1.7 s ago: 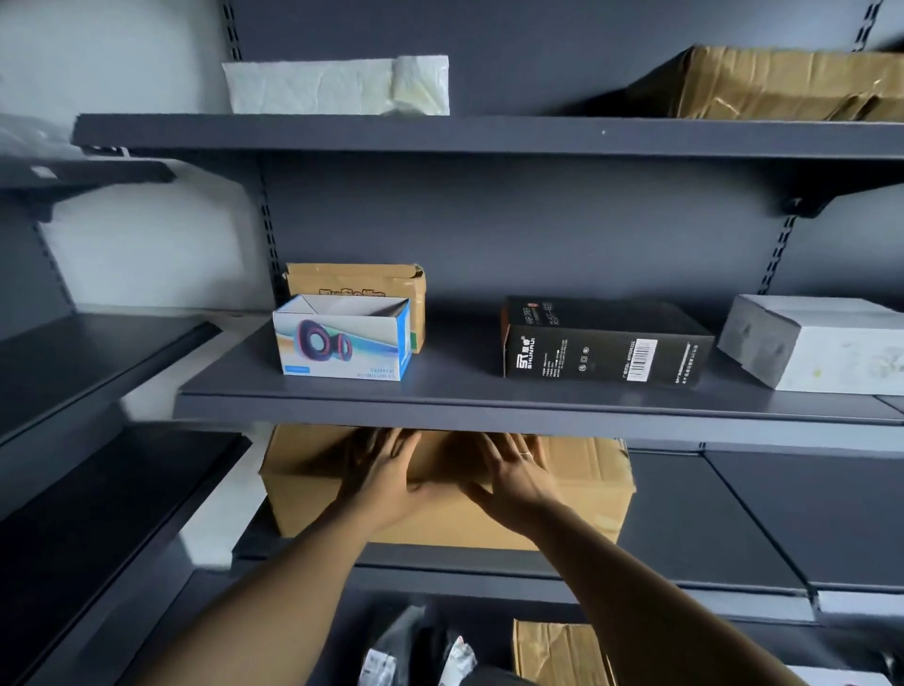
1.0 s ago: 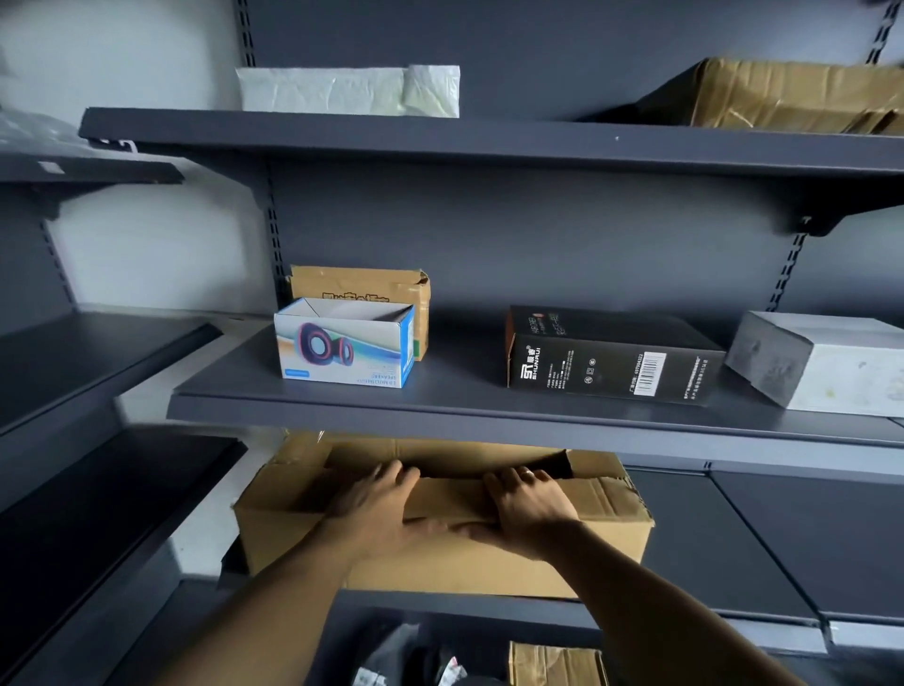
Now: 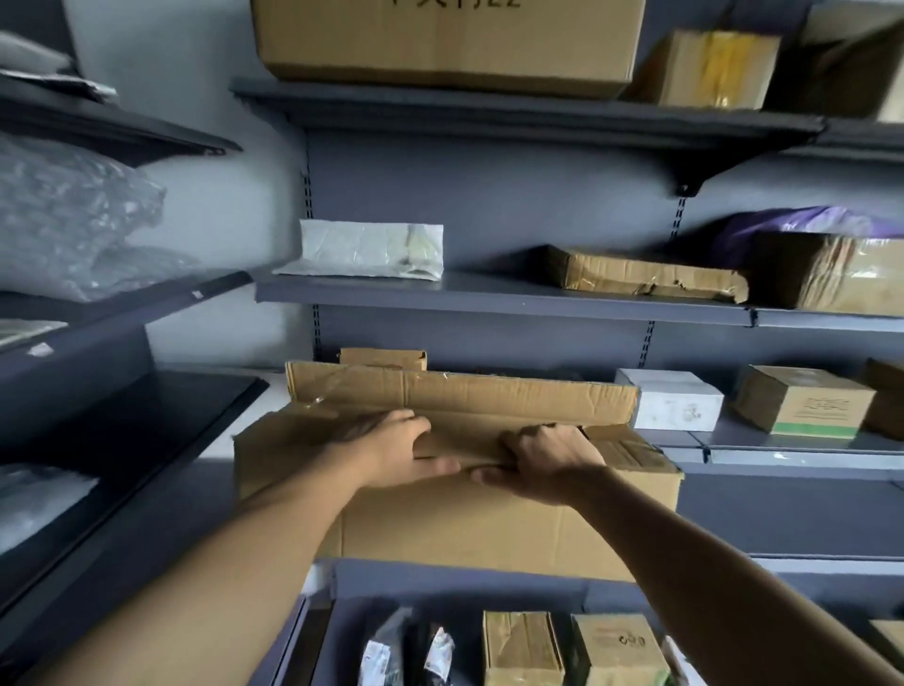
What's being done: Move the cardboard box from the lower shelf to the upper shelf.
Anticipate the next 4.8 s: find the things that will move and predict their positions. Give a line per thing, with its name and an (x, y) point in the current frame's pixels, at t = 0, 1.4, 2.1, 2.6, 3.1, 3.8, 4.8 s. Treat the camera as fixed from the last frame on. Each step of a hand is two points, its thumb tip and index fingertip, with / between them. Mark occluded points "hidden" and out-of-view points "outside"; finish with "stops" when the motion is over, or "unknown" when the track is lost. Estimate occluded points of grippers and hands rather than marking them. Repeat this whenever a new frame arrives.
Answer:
long open cardboard box: (459, 488) (412, 262) (428, 273) (433, 268) (437, 258) (437, 258) hidden
left hand: (460, 463)/(428, 422) (408, 188)/(380, 173) (402, 196)/(384, 194) (400, 202)/(385, 188) (389, 204)/(391, 198) (695, 262)/(701, 247) outside
right hand: (474, 475)/(511, 452) (419, 198)/(454, 196) (411, 208)/(439, 207) (409, 206)/(437, 202) (423, 214)/(435, 200) (720, 273)/(739, 256) outside

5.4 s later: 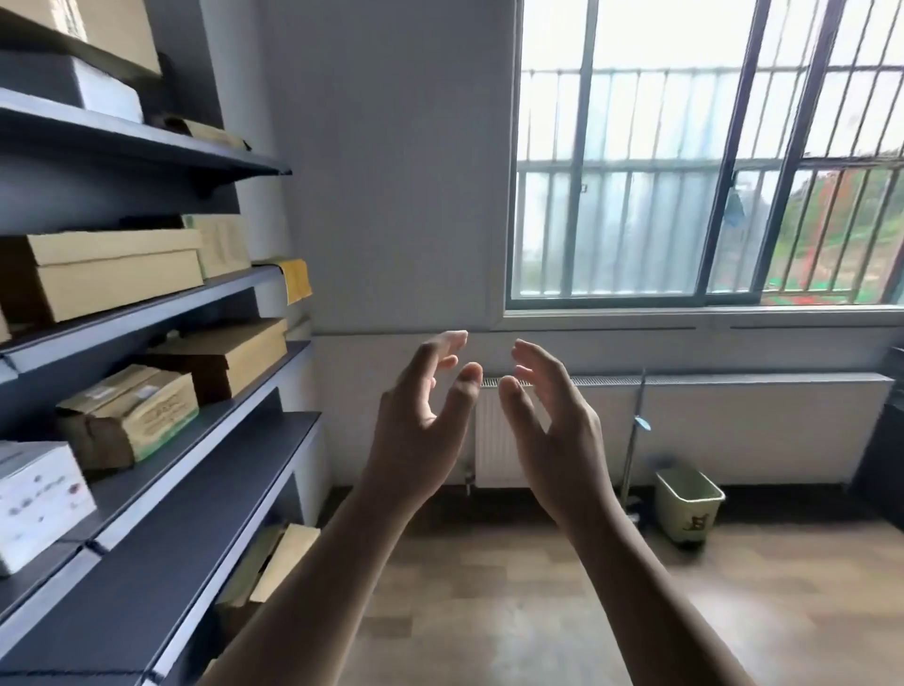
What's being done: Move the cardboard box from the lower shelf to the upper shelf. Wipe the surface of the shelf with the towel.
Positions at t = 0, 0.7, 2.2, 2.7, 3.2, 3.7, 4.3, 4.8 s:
orange towel: (292, 277) (292, 277) (292, 277) (292, 277) (292, 277) (290, 278) (296, 280) (317, 287)
left hand: (470, 365)/(467, 332) (479, 276)/(479, 266) (439, 239)/(435, 236) (359, 244)/(349, 241) (315, 240)/(304, 237) (292, 257)/(273, 256) (295, 260)/(277, 256) (316, 273)/(301, 264)
right hand: (511, 382)/(514, 342) (500, 279)/(504, 270) (451, 239)/(450, 237) (370, 241)/(359, 239) (319, 240)/(309, 235) (290, 255)/(276, 257) (298, 258)/(283, 257) (319, 270)/(305, 259)

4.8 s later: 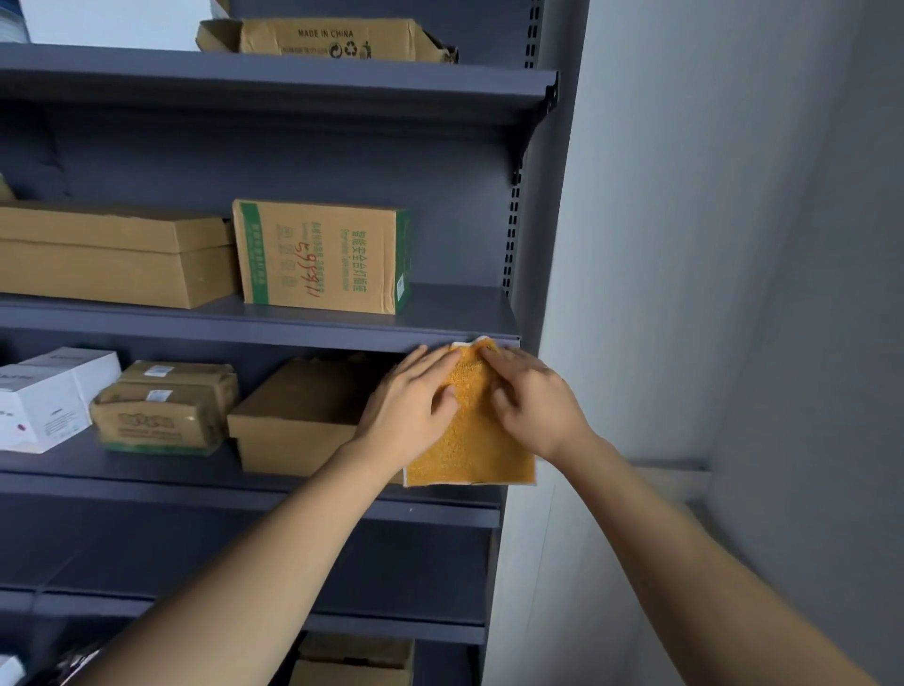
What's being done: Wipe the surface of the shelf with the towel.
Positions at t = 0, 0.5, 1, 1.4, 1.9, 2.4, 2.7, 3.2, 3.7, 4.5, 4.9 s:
orange towel: (470, 419) (458, 547) (428, 620) (446, 605) (452, 596) (452, 600) (452, 596) (452, 563) (452, 537) (444, 524) (422, 523)
left hand: (448, 388)/(453, 349) (435, 514)/(443, 471) (404, 595)/(417, 550) (419, 588)/(435, 550) (425, 572)/(435, 564) (446, 589)/(450, 561) (446, 584)/(449, 557) (447, 561)/(447, 536) (447, 534)/(448, 514) (436, 524)/(440, 506) (414, 523)/(420, 505)
right hand: (497, 387)/(485, 343) (481, 520)/(464, 467) (454, 599)/(435, 573) (463, 584)/(452, 561) (474, 571)/(461, 557) (449, 591)/(455, 570) (448, 587)/(456, 560) (449, 562)/(456, 538) (448, 535)/(456, 515) (437, 525)/(446, 507) (418, 522)/(427, 505)

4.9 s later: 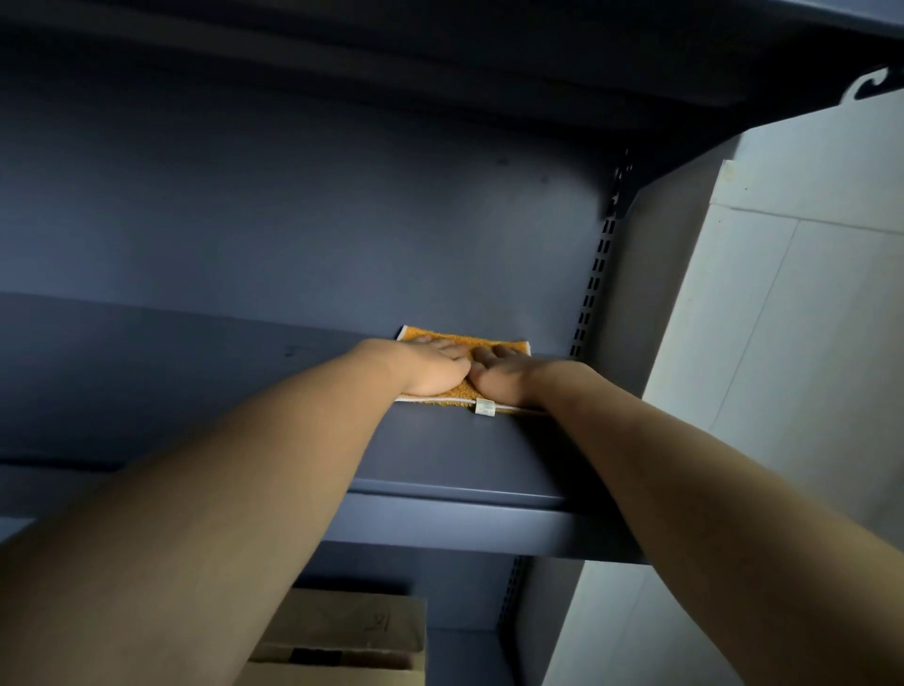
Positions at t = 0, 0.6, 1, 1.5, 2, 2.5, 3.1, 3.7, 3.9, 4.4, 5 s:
orange towel: (468, 372) (467, 399) (478, 437) (481, 442) (412, 440) (333, 446) (328, 452) (336, 438) (344, 407) (359, 371) (340, 359)
left hand: (461, 357)/(463, 341) (464, 381)/(462, 359) (481, 410)/(479, 376) (481, 415)/(479, 377) (404, 409)/(415, 372) (328, 403)/(350, 366) (326, 406)/(359, 367) (334, 397)/(357, 361) (338, 381)/(359, 351) (349, 353)/(363, 335) (322, 343)/(341, 329)
right hand: (467, 359)/(475, 345) (471, 384)/(482, 361) (490, 417)/(493, 380) (489, 417)/(488, 379) (405, 411)/(423, 374) (324, 407)/(360, 369) (323, 412)/(366, 371) (323, 402)/(362, 363) (333, 383)/(367, 353) (355, 355)/(381, 335) (331, 346)/(363, 332)

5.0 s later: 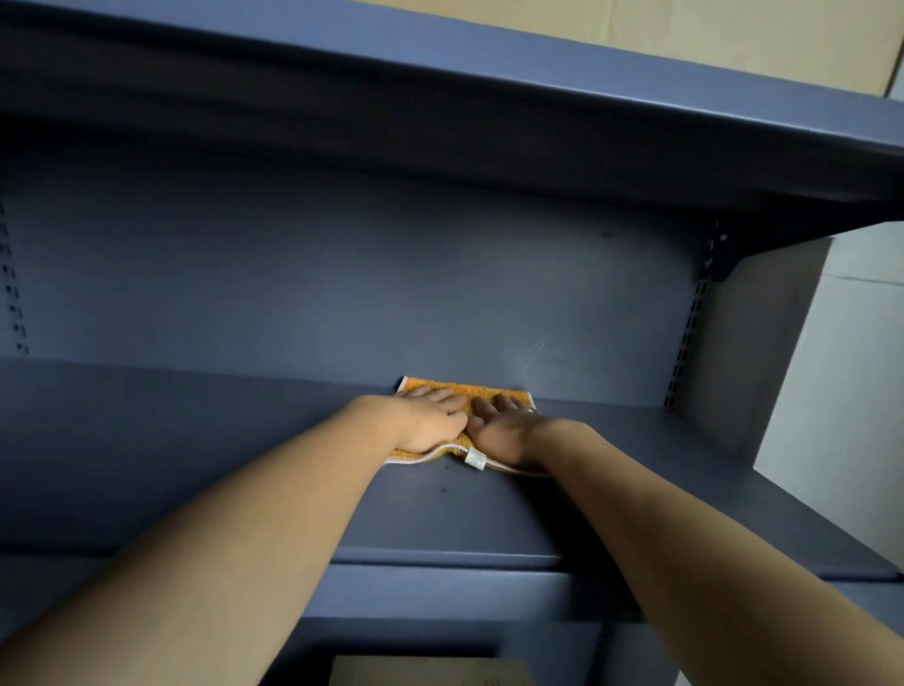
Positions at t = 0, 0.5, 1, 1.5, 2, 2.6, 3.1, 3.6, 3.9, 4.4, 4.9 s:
orange towel: (466, 423) (431, 436) (436, 487) (435, 497) (352, 517) (372, 440) (379, 414) (316, 405) (309, 409) (290, 472) (287, 490)
left hand: (456, 410)/(458, 392) (422, 422)/(426, 399) (429, 461)/(436, 425) (431, 463)/(436, 424) (351, 471)/(368, 428) (362, 417)/(372, 393) (366, 399)/(376, 382) (297, 394)/(312, 378) (291, 402)/(304, 381) (268, 451)/(291, 417) (274, 457)/(295, 417)
right hand: (464, 412)/(478, 394) (434, 427)/(447, 403) (436, 466)/(448, 426) (432, 473)/(445, 430) (343, 482)/(375, 430) (367, 426)/(389, 396) (374, 403)/(393, 389) (307, 398)/(334, 385) (304, 405)/(331, 386) (284, 461)/(314, 421) (279, 473)/(315, 425)

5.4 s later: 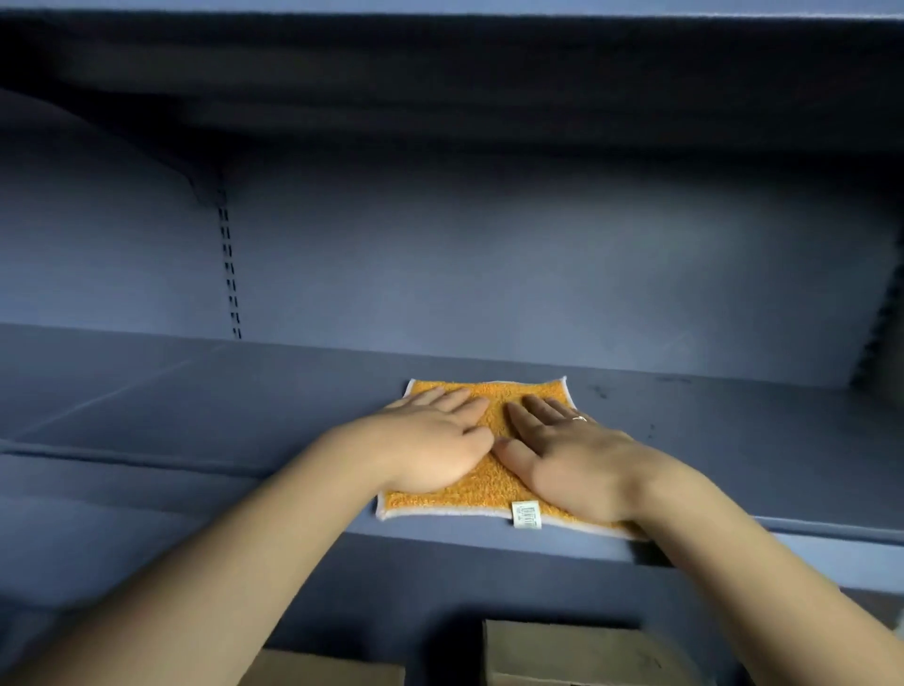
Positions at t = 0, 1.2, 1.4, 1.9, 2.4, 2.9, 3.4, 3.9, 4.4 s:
orange towel: (494, 453) (371, 453) (371, 448) (377, 444) (396, 400) (401, 378) (343, 373) (311, 396) (276, 426)
left hand: (485, 419)/(489, 388) (363, 413)/(391, 382) (367, 412)/(396, 380) (368, 407)/(394, 377) (383, 378)/(398, 359) (385, 364)/(402, 352) (322, 356)/(343, 345) (295, 382)/(320, 357) (267, 402)/(301, 372)
right hand: (487, 432)/(502, 392) (357, 425)/(407, 387) (360, 424)/(411, 386) (359, 420)/(404, 383) (383, 388)/(416, 362) (391, 365)/(421, 351) (328, 361)/(364, 350) (297, 387)/(339, 364) (251, 415)/(300, 382)

